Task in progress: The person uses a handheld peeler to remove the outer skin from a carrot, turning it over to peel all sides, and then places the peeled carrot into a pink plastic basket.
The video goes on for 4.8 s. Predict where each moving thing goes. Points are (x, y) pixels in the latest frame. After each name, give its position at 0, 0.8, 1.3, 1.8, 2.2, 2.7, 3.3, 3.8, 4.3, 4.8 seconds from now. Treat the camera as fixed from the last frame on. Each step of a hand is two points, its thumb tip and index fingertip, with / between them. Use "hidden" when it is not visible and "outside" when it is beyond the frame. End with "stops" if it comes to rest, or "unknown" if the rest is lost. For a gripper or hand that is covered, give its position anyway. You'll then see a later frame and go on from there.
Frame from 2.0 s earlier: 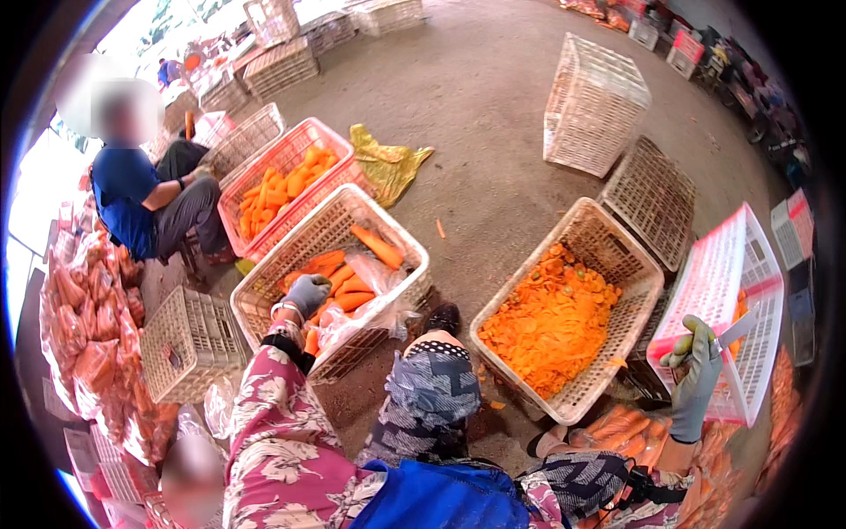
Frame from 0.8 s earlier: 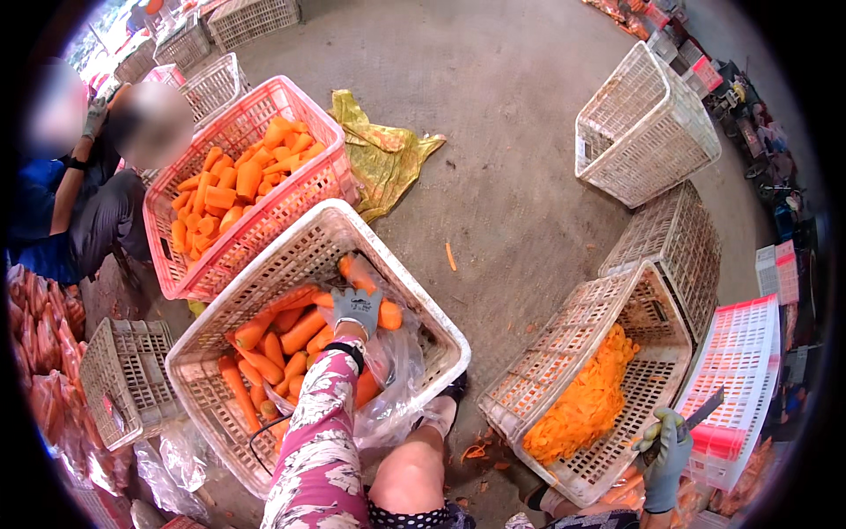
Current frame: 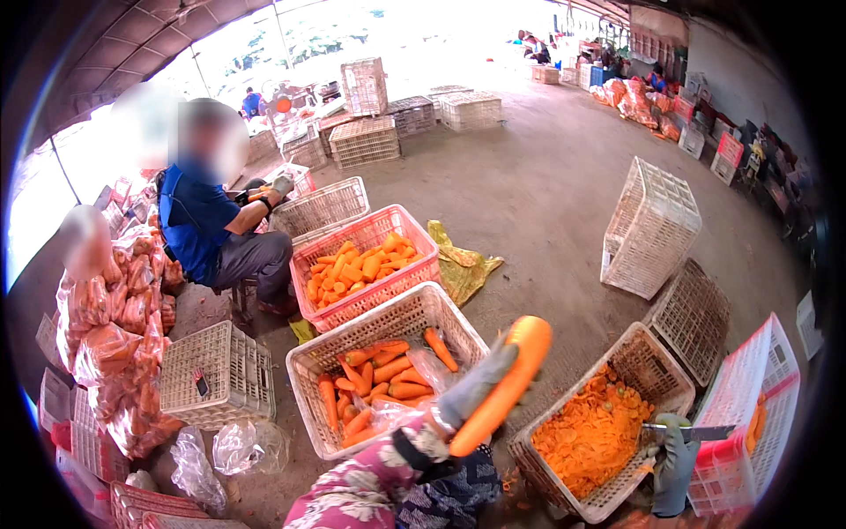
large carrot: (506, 385) (596, 449) (605, 442) (603, 440) (600, 450) (595, 446) (602, 444) (596, 453) (593, 433) (592, 451)
metal peeler knife: (687, 432) (654, 435) (659, 435) (636, 459) (662, 435) (632, 448) (662, 411) (663, 420) (668, 419) (653, 418)
left hand: (513, 349)/(527, 343) (621, 416)/(615, 421) (623, 410)/(627, 415) (617, 401)/(619, 422) (618, 413)/(619, 427) (615, 406)/(613, 416) (625, 416)/(621, 427) (622, 423)/(616, 436) (607, 393)/(611, 415) (612, 418)/(612, 420)
right hand: (679, 417)/(666, 420) (636, 430)/(632, 430) (641, 435)/(638, 430) (614, 464)/(608, 459) (643, 437)/(635, 436) (610, 453)/(602, 455) (652, 412)/(648, 413) (655, 422)/(650, 424) (653, 417)/(648, 420) (640, 420)/(632, 422)

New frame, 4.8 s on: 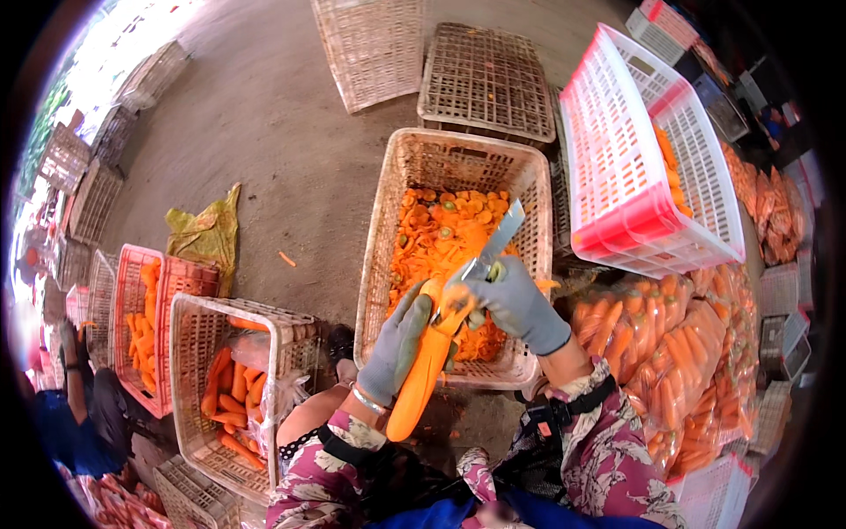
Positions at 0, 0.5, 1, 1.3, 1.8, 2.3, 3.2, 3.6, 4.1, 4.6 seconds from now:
large carrot: (426, 360) (414, 371) (411, 334) (423, 360) (413, 344) (435, 363) (423, 358) (410, 335) (436, 365) (414, 336)
metal peeler knife: (480, 264) (519, 222) (438, 342) (480, 259) (485, 264) (507, 242) (533, 225) (440, 347) (518, 229) (464, 317)
left hand: (419, 300)/(432, 287) (423, 320)/(438, 303) (384, 281)/(411, 276) (418, 299)/(434, 288) (392, 283)/(422, 277) (440, 305)/(448, 291) (422, 295)/(445, 292) (388, 281)/(417, 281) (445, 305)/(451, 292) (391, 280)/(419, 278)
right hand: (457, 285)/(452, 288) (497, 231)/(502, 236) (414, 378)/(413, 380) (461, 280)/(454, 282) (454, 289)/(448, 291) (486, 255)/(481, 263) (506, 230)/(511, 235) (415, 383)/(410, 378) (500, 240)/(497, 245) (433, 350)/(422, 347)

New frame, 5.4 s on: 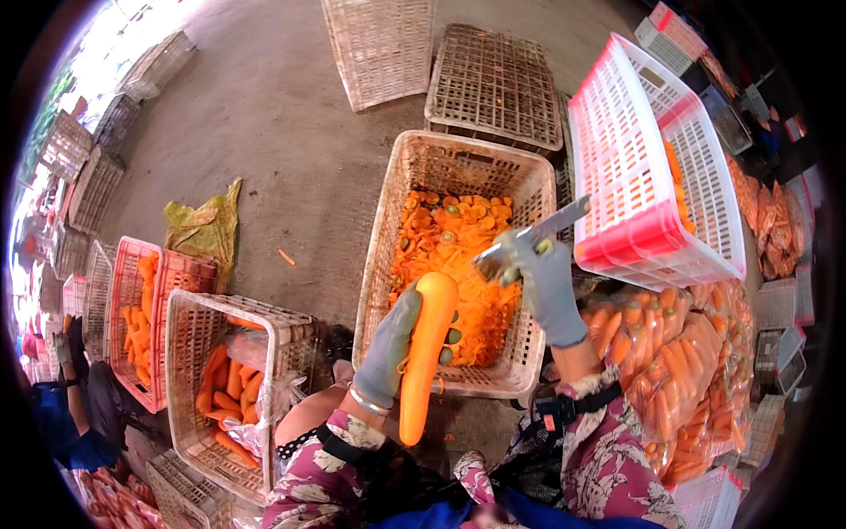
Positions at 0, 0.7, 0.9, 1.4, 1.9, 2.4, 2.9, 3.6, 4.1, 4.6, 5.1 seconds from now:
large carrot: (424, 356) (431, 362) (425, 348) (440, 371) (419, 349) (440, 372) (424, 349) (434, 372) (425, 344) (437, 366) (431, 375)
metal peeler knife: (531, 235) (554, 220) (532, 239) (513, 246) (522, 241) (513, 247) (534, 231) (551, 220) (452, 337) (509, 242) (557, 225)
left hand: (411, 294)/(436, 290) (419, 298)/(449, 292) (402, 282)/(437, 286) (440, 307)/(454, 296) (397, 287)/(425, 278) (442, 307)/(453, 294) (400, 283)/(430, 279) (431, 305)/(452, 294) (406, 282)/(418, 274) (434, 299)/(452, 294) (435, 307)/(447, 300)
right hand: (512, 238)/(505, 248) (528, 222)/(530, 227) (508, 241)/(501, 243) (495, 257)/(490, 262) (499, 245)/(492, 252) (492, 256)/(488, 266) (508, 237)/(502, 243) (530, 219)/(534, 218) (427, 367)/(426, 369) (489, 246)/(490, 257) (539, 223)/(536, 232)

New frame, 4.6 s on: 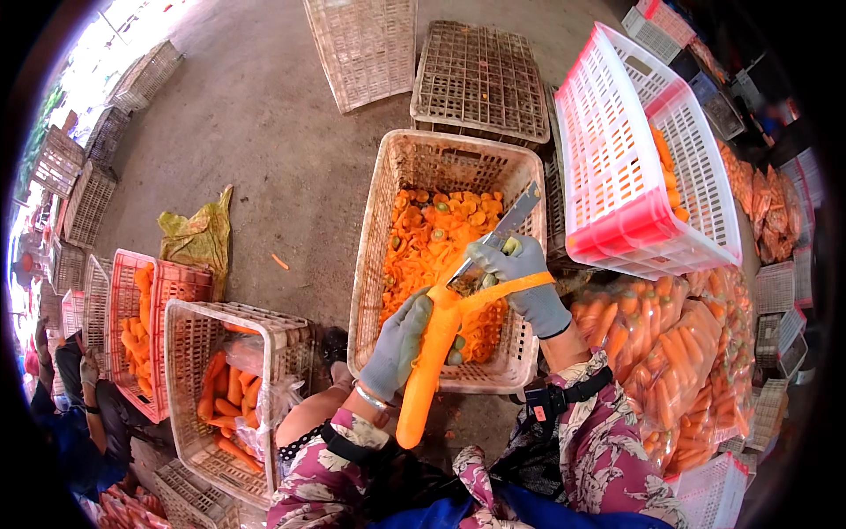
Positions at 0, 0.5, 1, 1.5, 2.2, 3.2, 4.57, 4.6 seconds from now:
large carrot: (428, 365) (422, 373) (406, 344) (427, 373) (421, 373) (409, 358) (413, 357) (416, 359)
metal peeler knife: (493, 238) (542, 218) (453, 311) (535, 219) (484, 255) (529, 220) (455, 309) (470, 293)
left hand: (421, 298)/(440, 292) (422, 307)/(435, 298) (378, 285)/(408, 281) (424, 304)/(448, 299) (414, 303)/(427, 293) (395, 291)/(436, 298) (405, 293)/(433, 291) (407, 295)/(436, 291)
right hand: (473, 242)/(475, 253) (524, 217)/(521, 226) (425, 345)/(417, 340) (513, 221)/(511, 223) (461, 269)/(458, 272) (504, 221)/(502, 229) (443, 320)/(435, 327) (450, 308)/(443, 318)

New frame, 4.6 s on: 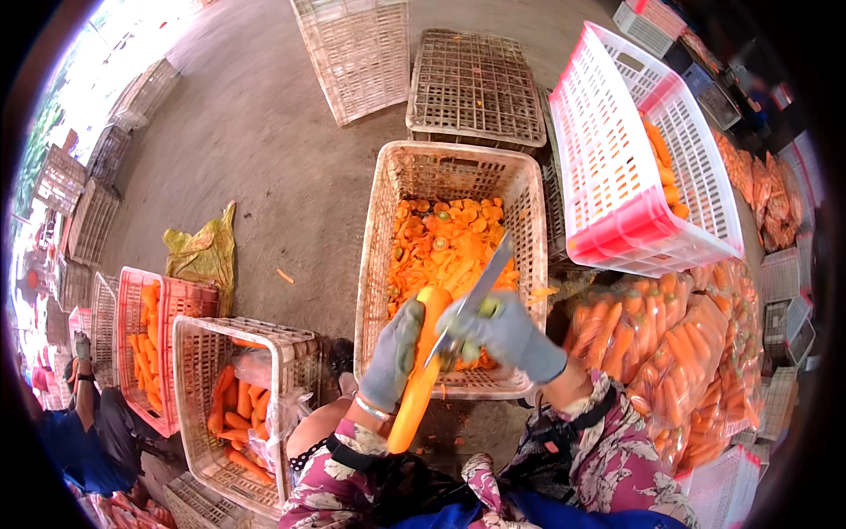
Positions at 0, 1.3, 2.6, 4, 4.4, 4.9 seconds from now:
large carrot: (419, 369) (430, 377) (390, 308) (460, 323) (454, 321) (441, 323)
metal peeler knife: (469, 303) (487, 266) (505, 281) (520, 241) (570, 218) (514, 250)
left hand: (407, 308)/(436, 301) (427, 313)/(440, 299) (354, 280)/(339, 266) (469, 356)/(450, 319) (463, 356)/(442, 315) (437, 337)/(443, 304)
right hand: (450, 319)/(444, 328) (474, 272)/(469, 289) (506, 278)/(477, 286) (507, 245)/(493, 248) (560, 211)/(545, 216) (499, 258)/(485, 262)

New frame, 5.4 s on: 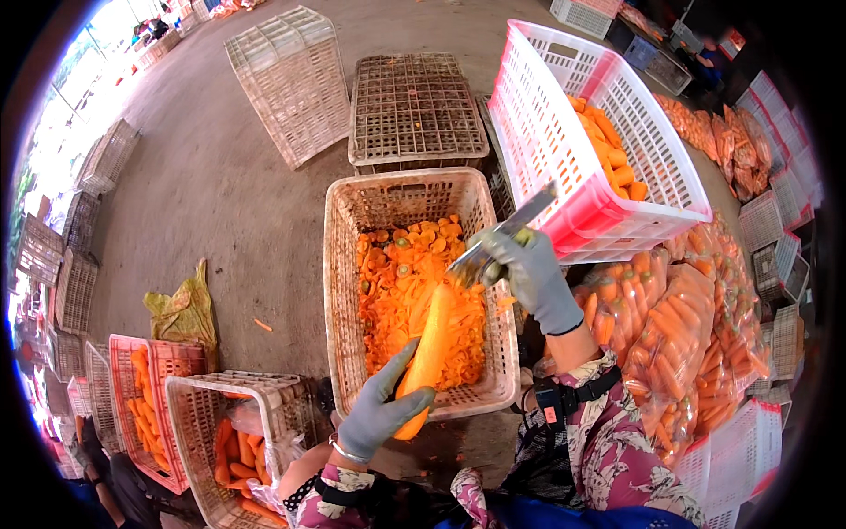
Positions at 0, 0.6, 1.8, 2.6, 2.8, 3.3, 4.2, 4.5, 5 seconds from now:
large carrot: (426, 360) (404, 360) (407, 371) (414, 355) (401, 343) (353, 336) (391, 379) (394, 387) (407, 396)
metal peeler knife: (502, 233) (493, 234) (457, 330) (436, 288) (449, 287) (427, 368) (412, 355) (411, 359) (474, 267)
left hand: (427, 393)/(417, 344) (389, 372)/(406, 337) (418, 373)/(398, 342) (423, 386)/(404, 351) (403, 369)/(370, 322) (311, 323)/(339, 312) (416, 377)/(407, 343) (418, 378)/(420, 351) (391, 370)/(422, 350)
right hand: (487, 236)/(480, 245) (480, 232)/(466, 239) (462, 323)/(464, 321) (421, 331)/(421, 327) (420, 335)/(417, 316) (406, 388)/(401, 357) (436, 350)/(424, 330) (434, 351)/(423, 332) (475, 243)/(432, 281)

